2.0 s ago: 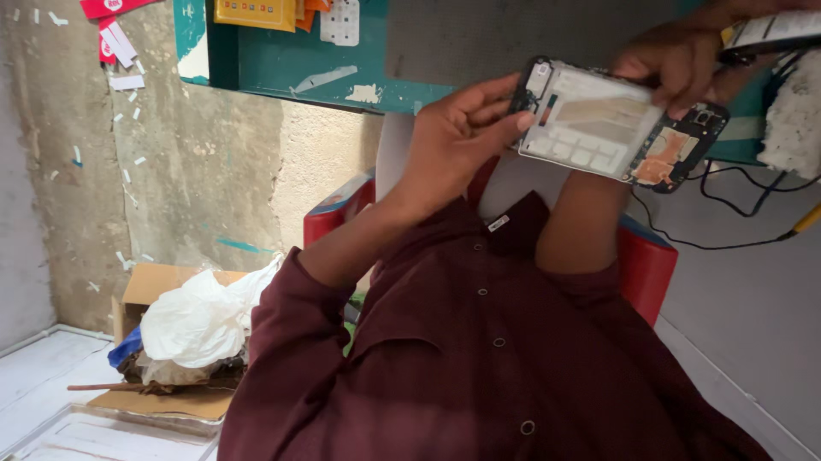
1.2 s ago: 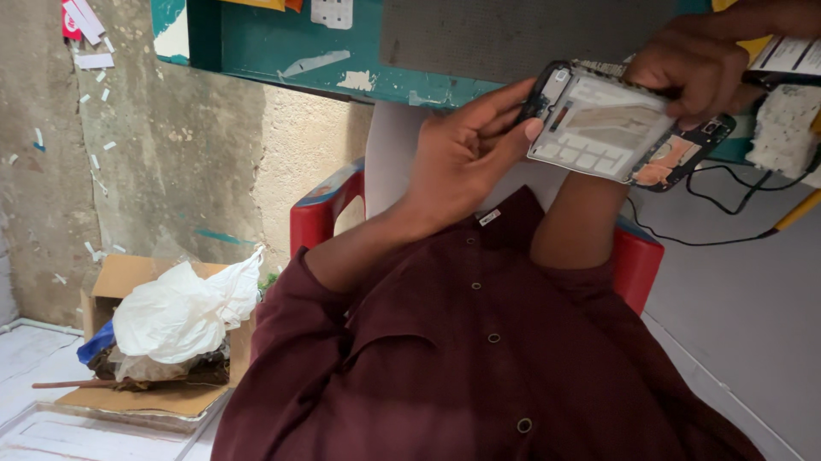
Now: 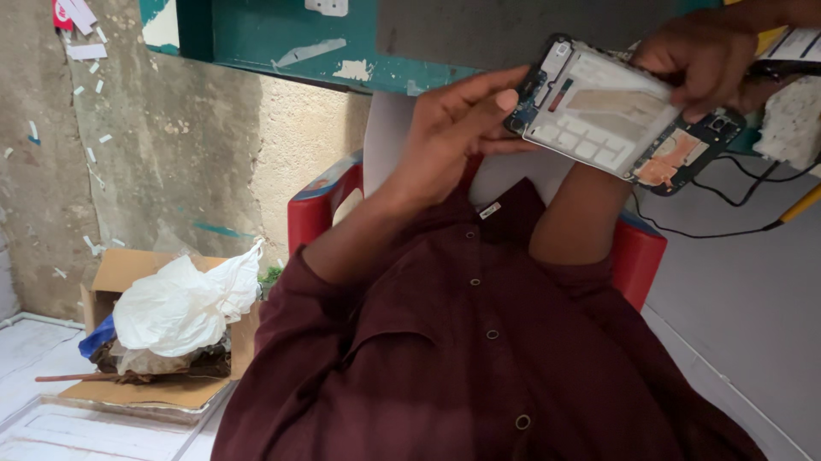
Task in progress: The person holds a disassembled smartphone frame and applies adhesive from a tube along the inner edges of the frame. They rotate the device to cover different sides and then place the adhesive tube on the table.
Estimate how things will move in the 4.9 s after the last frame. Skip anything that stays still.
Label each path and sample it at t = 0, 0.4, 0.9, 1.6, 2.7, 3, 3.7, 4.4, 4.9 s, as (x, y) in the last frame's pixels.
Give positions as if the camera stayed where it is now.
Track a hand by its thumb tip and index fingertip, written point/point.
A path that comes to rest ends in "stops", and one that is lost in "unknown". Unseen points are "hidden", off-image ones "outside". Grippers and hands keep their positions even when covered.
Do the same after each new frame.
disassembled smartphone frame: (623, 115) (626, 111) (633, 112) (615, 111) (618, 105) (604, 96) (614, 81) (557, 21) (590, 83)
adhesive tube with blue cap: (789, 54) (784, 48) (788, 37) (786, 51) (802, 34) (780, 20) outside outside outside
left hand: (505, 96)/(526, 67) (526, 98)/(546, 68) (532, 107)/(557, 74) (516, 102)/(533, 74) (539, 97)/(547, 83) (527, 75)/(539, 80) (554, 150)/(573, 62) (514, 84)/(531, 65) (528, 146)/(549, 126)
right hand: (805, 90)/outside (792, 81)/outside (793, 57)/(819, 10) (770, 81)/(790, 41) (756, 64)/(798, 10) (753, 48)/(780, 4) outside outside (715, 69)/(701, 45)

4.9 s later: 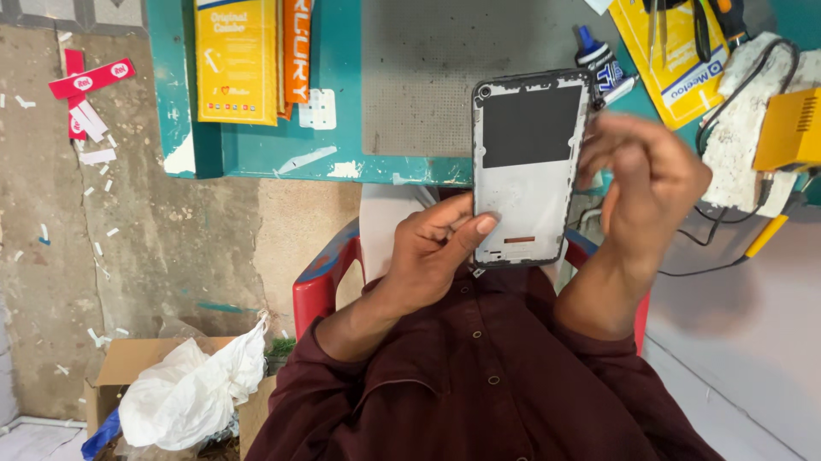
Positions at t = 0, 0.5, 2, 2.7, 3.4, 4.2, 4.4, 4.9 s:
disassembled smartphone frame: (529, 169) (545, 196) (565, 226) (557, 249) (544, 237) (518, 238) (515, 236) (508, 231)
left hand: (486, 223)/(503, 203) (493, 245)/(508, 229) (502, 273)/(516, 247) (497, 277)/(510, 259) (483, 267)/(487, 249) (460, 266)/(471, 243) (456, 265)/(467, 241) (456, 262)/(465, 236)
right hand: (622, 154)/(610, 133) (592, 207)/(610, 186) (630, 216)/(639, 197) (623, 249)/(634, 224) (651, 216)/(661, 194) (613, 181)/(606, 168) (605, 181)/(597, 167) (591, 177)/(587, 168)

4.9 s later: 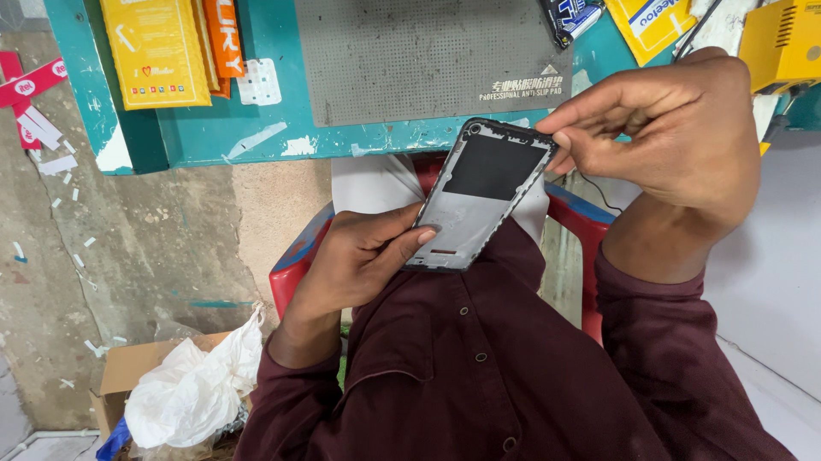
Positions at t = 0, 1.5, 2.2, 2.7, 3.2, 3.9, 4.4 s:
disassembled smartphone frame: (480, 196) (508, 219) (429, 137) (424, 82) (432, 84) (431, 97) (435, 102)
left hand: (429, 236)/(436, 206) (446, 261)/(457, 221) (408, 120)/(434, 111) (403, 45)/(437, 36) (415, 48)/(434, 35) (416, 61)/(431, 46) (420, 59)/(432, 44)
right hand: (563, 127)/(557, 117) (609, 172)/(602, 148) (479, 56)/(473, 44) unknown

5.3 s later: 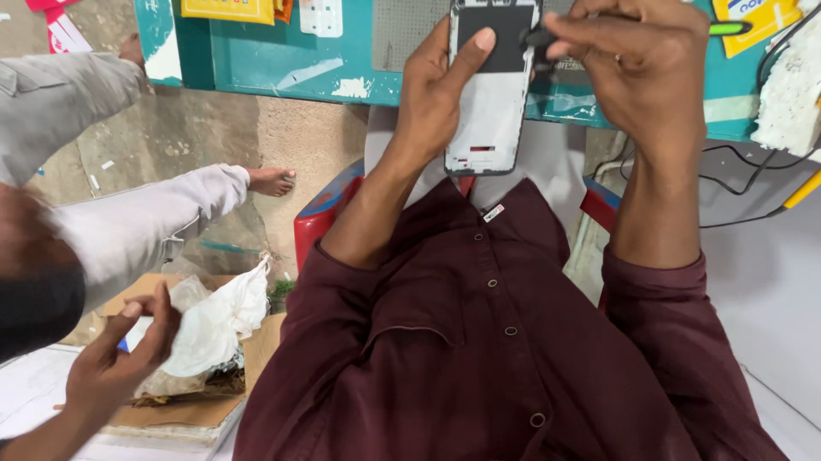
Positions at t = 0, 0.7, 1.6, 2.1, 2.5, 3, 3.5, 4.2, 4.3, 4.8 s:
disassembled smartphone frame: (490, 85) (461, 1) (490, 30) (483, 35) (494, 75) (483, 47) (492, 68) (484, 69) (484, 64) (472, 40)
green and black brush: (638, 33) (633, 108) outside outside outside outside outside outside (625, 4) (588, 117)
left hand: (484, 42)/(498, 27) (481, 19)/(518, 19) (515, 4)/(510, 8) (477, 41)/(483, 19) (493, 35)/(500, 22) (475, 8)/outside (490, 10)/(500, 3) (477, 17)/outside (477, 16)/outside outside
right hand: (563, 35)/(552, 28) (549, 127)/(546, 116) outside outside outside outside outside (543, 11)/outside (539, 20)/outside (520, 147)/(516, 129)

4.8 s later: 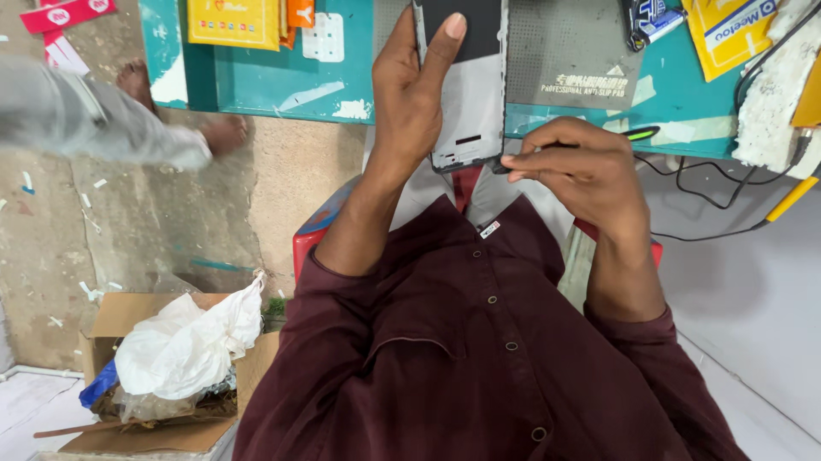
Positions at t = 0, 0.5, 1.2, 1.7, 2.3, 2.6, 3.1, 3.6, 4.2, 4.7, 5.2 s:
disassembled smartphone frame: (466, 74) (485, 51) outside (706, 24) (699, 34) (694, 46) (690, 52) (675, 0) (673, 12) (665, 9) (646, 34)
green and black brush: (577, 149) (788, 10) outside stops
left hand: (454, 23)/(465, 16) outside outside (576, 99)/(634, 73) (591, 130)/(615, 98) (584, 147)/(603, 110) (586, 146)/(609, 124) (590, 131)/(610, 105) (568, 150)/(612, 101) (580, 151)/(602, 120) (581, 129)/(604, 99)
right hand: (514, 173)/(509, 157) outside (589, 16)/outside (533, 98)/outside (533, 73)/(546, 6) (523, 63)/(539, 3) (502, 48)/(526, 11) (514, 71)/outside (585, 43)/outside (516, 62)/(543, 38) (505, 65)/(561, 6)

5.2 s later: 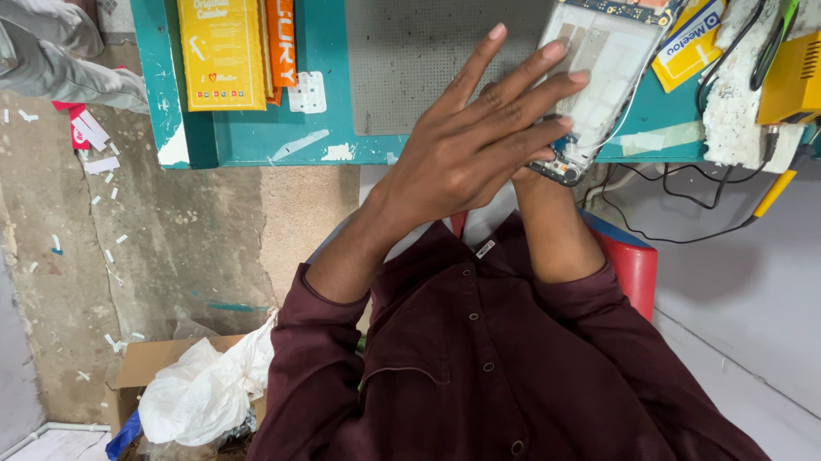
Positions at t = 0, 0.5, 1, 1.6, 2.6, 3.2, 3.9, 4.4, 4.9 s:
disassembled smartphone frame: (607, 67) (608, 75) (598, 80) (577, 81) (464, 58) (449, 53) (434, 78) (444, 78) (444, 78)
adhesive tube with blue cap: hidden hidden hidden hidden (616, 28) (616, 28) (603, 55) (555, 127) (542, 169)
left hand: (554, 156)/(570, 129) (542, 148)/(571, 125) (536, 149)/(562, 128) (521, 152)/(529, 129) (468, 172)/outside (459, 160)/(449, 13) (423, 195)/(406, 32) (548, 123)/(554, 68) (531, 121)/(534, 103)
right hand: (487, 100)/(533, 45) (484, 103)/(530, 47) (481, 123)/(526, 56) (567, 79)/(525, 51) (468, 113)/(452, 107) (540, 84)/(542, 64) (600, 74)/(641, 32) (577, 92)/(580, 53) (539, 142)/(547, 105)

